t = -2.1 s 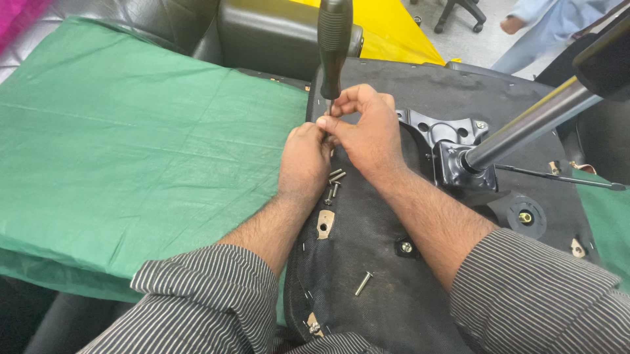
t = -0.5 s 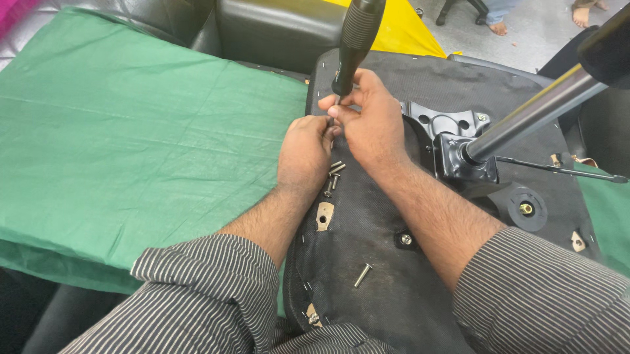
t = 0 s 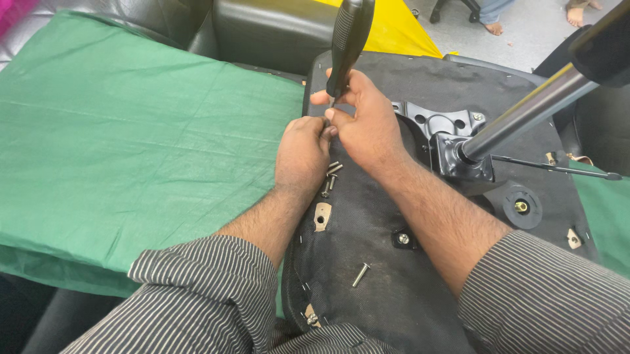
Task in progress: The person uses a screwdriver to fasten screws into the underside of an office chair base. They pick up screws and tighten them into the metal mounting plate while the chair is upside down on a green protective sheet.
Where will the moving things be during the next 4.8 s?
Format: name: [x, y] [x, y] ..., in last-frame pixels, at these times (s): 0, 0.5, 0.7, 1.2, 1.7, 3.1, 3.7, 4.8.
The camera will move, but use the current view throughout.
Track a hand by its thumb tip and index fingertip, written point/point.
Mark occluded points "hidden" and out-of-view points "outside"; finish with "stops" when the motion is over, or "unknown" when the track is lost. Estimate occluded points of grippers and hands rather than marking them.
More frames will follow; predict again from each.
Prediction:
black-handled screwdriver: [346, 55] [312, 65] [325, 59] [350, 49] [338, 99] [344, 69] [358, 55] [343, 50]
right hand: [330, 113]/[330, 77] [317, 121]/[338, 73] [323, 117]/[322, 93] [329, 111]/[332, 100] [334, 109]/[328, 98] [334, 106]/[327, 99] [329, 94]/[374, 34] [323, 85]/outside

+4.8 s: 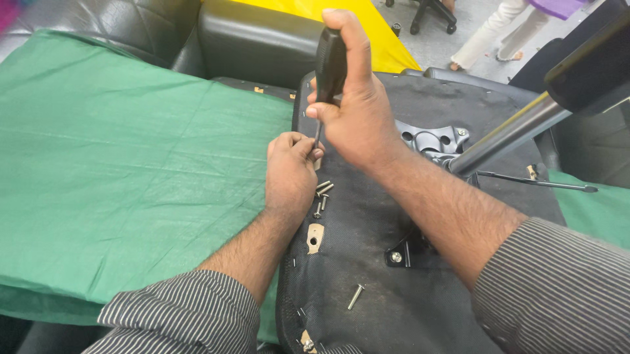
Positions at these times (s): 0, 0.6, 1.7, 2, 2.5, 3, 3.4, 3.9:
black-handled screwdriver: [329, 77] [349, 84] [492, 139] [481, 146] [435, 198] [373, 216] [351, 218] [344, 204]
silver screw: [323, 184] [323, 184] [316, 173] [313, 199] [306, 245] [308, 250] hidden hidden
left hand: [316, 149]/[319, 150] [318, 151]/[319, 149] [303, 173]/[305, 164] [302, 227]/[311, 211] [306, 249]/[307, 229] [313, 254]/[310, 231] [316, 256]/[317, 238] [321, 257]/[309, 243]
right hand: [311, 109]/[335, 19] [329, 105]/[374, 40] [465, 151]/[525, 121] [452, 158]/[481, 136] [387, 219]/[533, 151] [336, 231]/[408, 178] [319, 243]/[373, 180] [322, 236]/[383, 157]

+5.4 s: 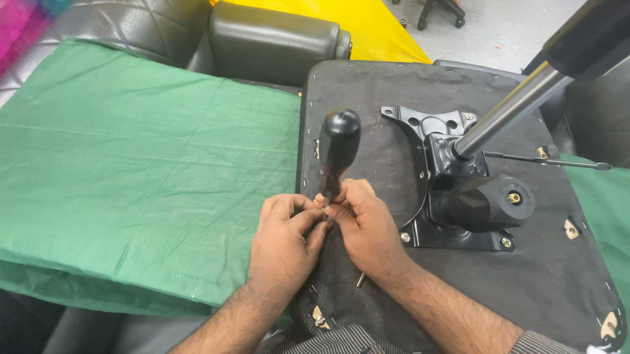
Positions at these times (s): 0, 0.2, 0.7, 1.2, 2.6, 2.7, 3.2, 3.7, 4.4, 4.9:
black-handled screwdriver: [337, 157] [348, 152] [353, 160] [349, 162] [511, 195] [512, 201] [502, 206] [488, 204] [478, 202] [459, 202]
silver screw: hidden hidden hidden hidden [327, 219] [327, 219] hidden hidden [419, 255] [416, 257]
left hand: [325, 229]/[320, 217] [325, 228]/[320, 216] [326, 229]/[324, 217] [325, 229]/[320, 218] [320, 231]/[314, 193] [319, 229]/[319, 201] [341, 229]/[323, 210] [343, 235]/[338, 229] [396, 259]/[390, 226] [345, 208]/[340, 198]
right hand: [327, 206]/[326, 203] [325, 208]/[330, 199] [327, 208]/[329, 197] [329, 211]/[320, 202] [436, 243]/[444, 235] [435, 249]/[442, 239] [436, 259]/[438, 248] [431, 261]/[429, 252] [422, 258]/[430, 257] [419, 258]/[431, 263]

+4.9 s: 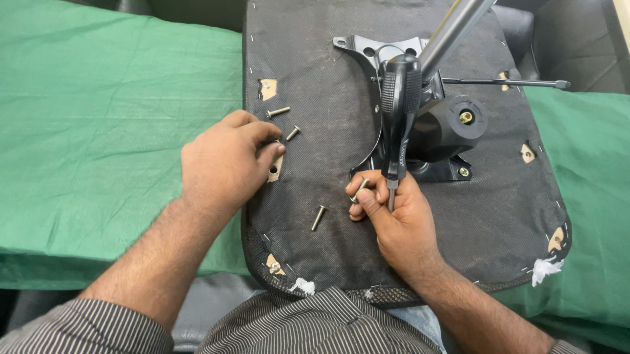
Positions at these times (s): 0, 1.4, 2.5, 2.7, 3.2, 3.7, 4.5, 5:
black-handled screwdriver: [399, 126] [362, 124] [382, 149] [412, 164] [575, 187] [579, 150] [587, 182] [579, 96]
upside-down black office chair seat with base: [394, 134] [394, 134] [394, 134] [394, 134] [385, 134] [378, 134] [398, 138] [415, 142]
left hand: [281, 149]/[276, 139] [290, 129]/[275, 117] [385, 203]/[376, 145] [414, 187]/[391, 139] [475, 183]/[419, 100] [445, 155]/[440, 96] [431, 148]/[428, 77] [426, 170]/[419, 83]
right hand: [364, 191]/[375, 194] [357, 193]/[349, 174] [381, 170]/[366, 170] [412, 211]/[404, 212] [545, 252]/[538, 249] [559, 200]/[556, 196] [562, 231]/[570, 231] [534, 154]/[534, 151]

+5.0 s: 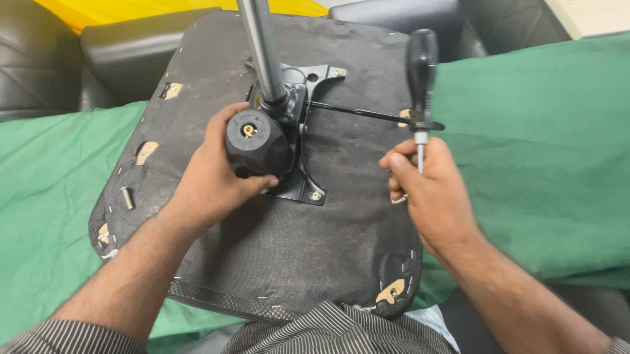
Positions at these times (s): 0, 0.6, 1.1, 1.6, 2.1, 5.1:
black-handled screwdriver: [421, 93] [361, 105] [395, 84] [435, 103] [432, 114] hidden
left hand: [275, 183]/[242, 107] [166, 184]/[150, 178] [281, 216]/[283, 205] [329, 186]/[341, 174] [353, 183]/[347, 163] unknown
right hand: [393, 157]/[398, 154] [358, 159]/[364, 155] [376, 133]/[373, 132] [419, 160]/[408, 163] [416, 172]/[404, 177] unknown

